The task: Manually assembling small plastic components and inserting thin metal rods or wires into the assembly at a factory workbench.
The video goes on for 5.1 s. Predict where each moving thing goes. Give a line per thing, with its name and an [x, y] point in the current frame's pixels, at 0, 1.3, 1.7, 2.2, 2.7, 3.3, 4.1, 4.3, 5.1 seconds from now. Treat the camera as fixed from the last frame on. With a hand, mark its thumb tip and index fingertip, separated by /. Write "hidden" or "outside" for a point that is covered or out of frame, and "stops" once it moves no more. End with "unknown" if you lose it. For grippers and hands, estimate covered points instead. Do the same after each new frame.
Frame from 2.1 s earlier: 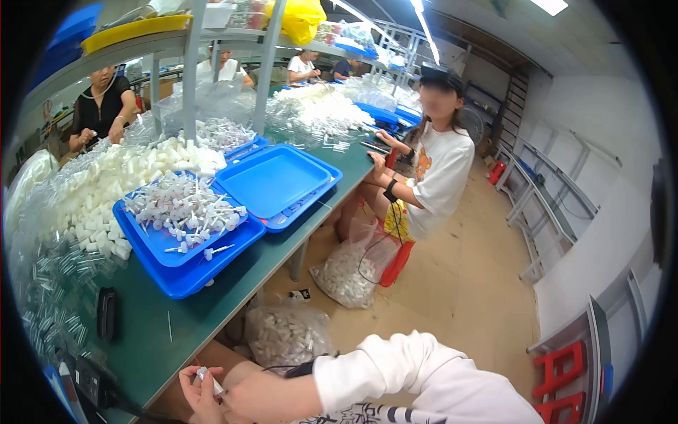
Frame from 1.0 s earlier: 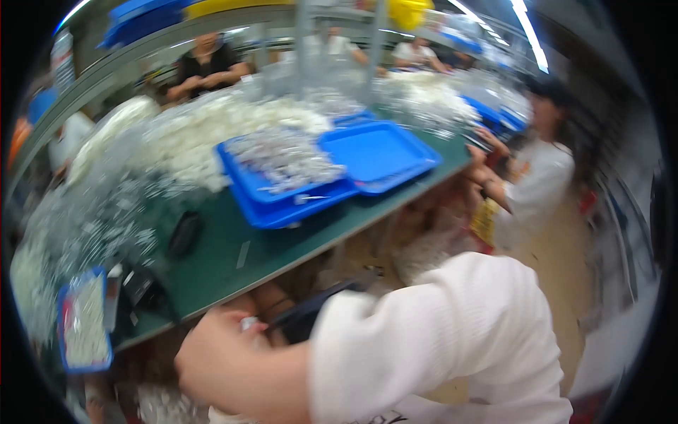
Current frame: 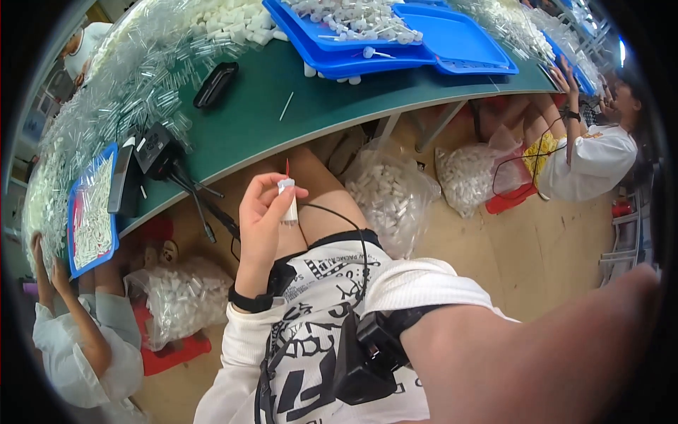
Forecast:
white cylinder assembly with cap and red wire: [288, 201] [294, 176] [294, 177] [289, 177] [292, 176] [307, 177] [296, 172] stops
left hand: [290, 190]/[289, 180] [287, 177]/[305, 175] [285, 178]/[300, 176] [284, 166]/[290, 173] [299, 178]/[280, 158] [307, 181]/[292, 152] [292, 173]/[289, 177] [290, 172]/[293, 177] [290, 166]/[301, 169]
right hand: [552, 414]/[539, 407] [296, 174]/[288, 186] [297, 172]/[283, 188] [299, 166]/[279, 185] [325, 199]/[314, 163] [323, 204]/[315, 175] [303, 175]/[292, 194] [304, 170]/[287, 194] [303, 160]/[303, 192]

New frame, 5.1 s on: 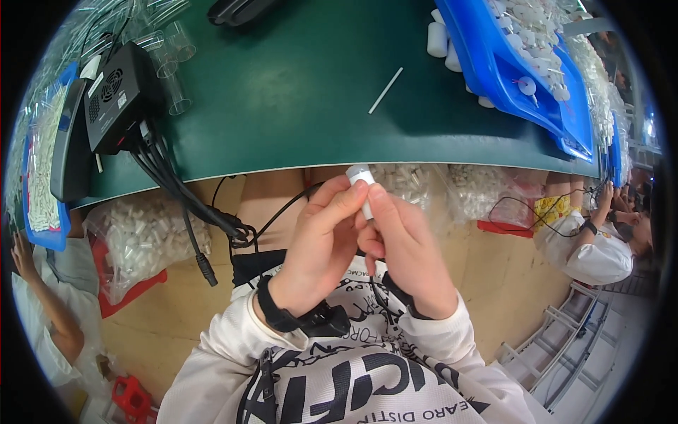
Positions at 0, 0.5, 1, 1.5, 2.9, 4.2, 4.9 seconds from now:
white cylinder assembly with cap and red wire: [362, 187] [352, 189] [360, 187] [390, 239] hidden hidden hidden
left hand: [353, 185]/[361, 183] [344, 177]/[351, 183] [357, 180]/[350, 178] [374, 235]/[385, 194] [408, 102]/[370, 67] outside outside
right hand: [378, 187]/[357, 223] [369, 187]/[336, 224] [369, 186]/[343, 219] [395, 274]/[394, 265] [565, 388]/[550, 379] outside outside

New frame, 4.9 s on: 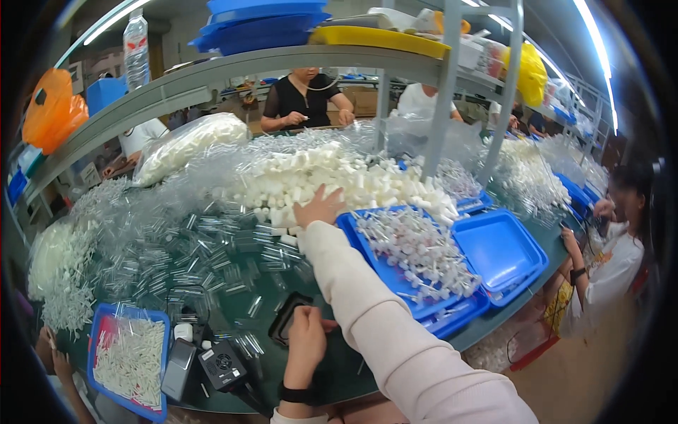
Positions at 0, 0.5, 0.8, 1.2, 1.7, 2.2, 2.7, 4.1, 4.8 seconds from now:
white foam cylinder: hidden hidden hidden hidden hidden [364, 361] [352, 371] [374, 403] [394, 386]
clear plastic tube: hidden [293, 291] [286, 284] [303, 319] hidden hidden hidden hidden hidden
round cap with white stem and red wire: [441, 312] [441, 312] [441, 312] [441, 312] [441, 312] [441, 312] hidden [399, 401] [410, 385]
bunch of white foam cylinders: [309, 199] [299, 243] [298, 257] [299, 284] stops
left hand: [313, 306]/[317, 312] [288, 297]/[295, 299] [281, 293]/[289, 296] [269, 300]/[277, 304] [262, 298]/[273, 309] [352, 352]/[344, 348] [352, 383]/[334, 381] [366, 411]/[340, 419] [359, 405]/[352, 399]
right hand: [296, 205]/[325, 187] [286, 231]/[308, 219] [275, 248]/[297, 239] [267, 250]/[280, 249] [291, 348]/[297, 329] [363, 366]/[365, 347] [449, 313]/[461, 305] [405, 400]/[394, 382] [397, 391]/[396, 375]

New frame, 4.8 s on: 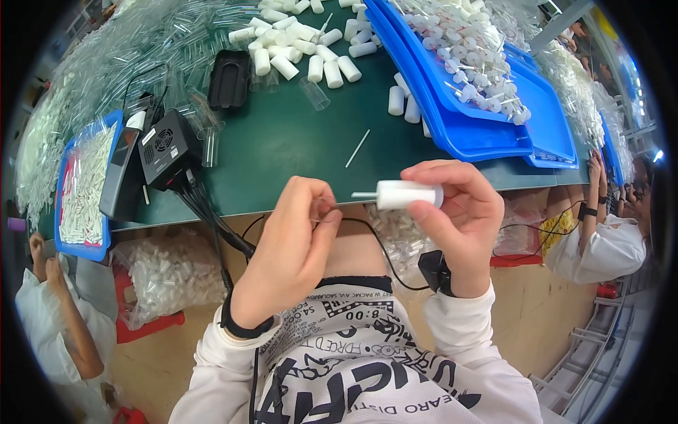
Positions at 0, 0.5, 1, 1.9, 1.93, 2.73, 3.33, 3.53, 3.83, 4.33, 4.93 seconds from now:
white foam cylinder: [404, 196] [364, 215] [364, 227] [349, 255] [349, 255] [354, 272] [340, 296] [343, 306] [343, 296] [334, 283] [355, 282]
clear plastic tube: hidden [335, 218] [349, 229] [344, 257] [344, 257] [349, 275] [335, 296] [338, 306] [338, 296] [328, 284] [351, 283]
round cap with white stem and red wire: [438, 196] [397, 214] [391, 222] [376, 246] [376, 246] [386, 260] [359, 295] [360, 308] [361, 298] [352, 285] [374, 277]
clear plastic bag of white assemblies: [400, 233] [400, 233] [400, 233] [400, 233] [400, 233] [400, 233] [400, 233] [400, 233] [456, 233] [425, 234] [405, 230]
left hand: [341, 222]/[331, 208] [350, 230]/[347, 207] [348, 243]/[341, 210] [360, 258]/[359, 229] [361, 258]/[360, 229] [363, 283]/[355, 246] [346, 305]/[344, 289] [348, 314]/[350, 299] [349, 307]/[353, 292] [339, 292]/[342, 275] [362, 293]/[360, 276]
right hand: [408, 207]/[411, 177] [370, 225]/[368, 200] [392, 228]/[393, 198] [379, 251]/[378, 235] [379, 252]/[377, 236] [389, 270]/[386, 249] [386, 266]/[392, 242] [408, 249]/[427, 233] [408, 252]/[437, 241] [413, 246]/[413, 249] [416, 263]/[416, 264]

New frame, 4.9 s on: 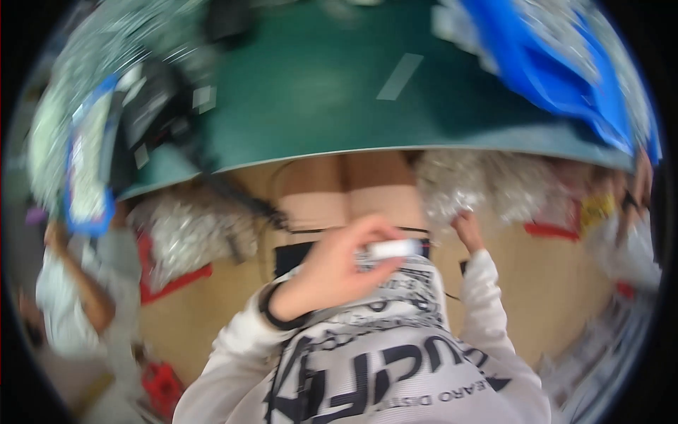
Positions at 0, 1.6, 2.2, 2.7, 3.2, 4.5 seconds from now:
white foam cylinder: [390, 249] [381, 258] [382, 245] [378, 259] [386, 227] [384, 184]
clear plastic tube: [385, 250] [373, 260] [375, 247] [373, 260] [383, 236] [386, 189]
round cap with white stem and red wire: [414, 247] [424, 253] [417, 237] [407, 258] [391, 202] [377, 167]
left hand: [397, 263]/[396, 243] [392, 280]/[391, 238] [396, 266]/[389, 224] [395, 277]/[397, 243] [377, 224]/[402, 216] [372, 172]/[393, 171]
right hand: [456, 221]/[456, 222] [425, 256]/[419, 223] [423, 252]/[411, 219] [417, 265]/[408, 243] [409, 217]/[404, 187] [390, 196]/[380, 213]

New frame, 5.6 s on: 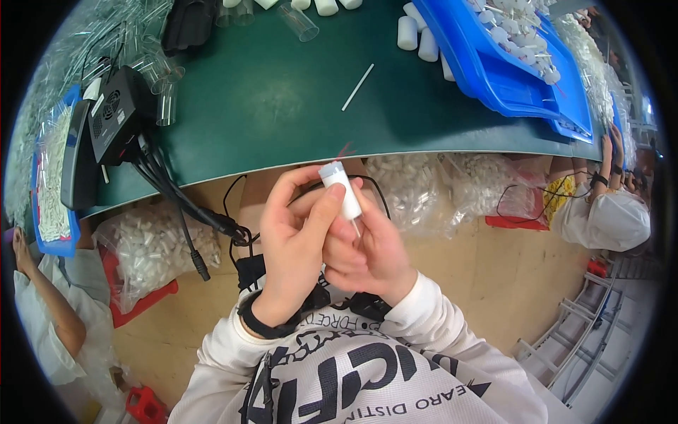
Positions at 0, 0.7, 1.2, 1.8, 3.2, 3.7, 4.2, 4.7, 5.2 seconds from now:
white foam cylinder: [341, 195] [367, 221] [386, 240] hidden hidden hidden hidden hidden hidden
clear plastic tube: [344, 201] [369, 228] [388, 247] hidden hidden hidden hidden hidden hidden
round cap with white stem and red wire: [332, 172] [362, 198] [380, 215] hidden hidden hidden hidden hidden hidden
white foam cylinder: hidden hidden hidden hidden outside outside [336, 50] [356, 99] [348, 30]
clear plastic tube: hidden hidden hidden hidden hidden hidden outside [294, 20] [302, 2]
round cap with white stem and red wire: hidden hidden hidden [479, 27] [479, 27] [491, 35] [517, 8] [363, 204] [411, 85]
left hand: [332, 190]/[333, 174] [369, 227]/[355, 196] [383, 235]/[381, 201] [403, 243]/[402, 189] [281, 34]/[299, 14] outside outside [250, 35]/[364, 23] outside
right hand: [360, 183]/[347, 230] [385, 226]/[347, 245] [397, 265]/[406, 240] [446, 202]/[450, 189] [610, 274]/[628, 263] [480, 32]/[485, 27] [542, 35]/[524, 23] [378, 203]/[399, 190] [396, 80]/[410, 69]

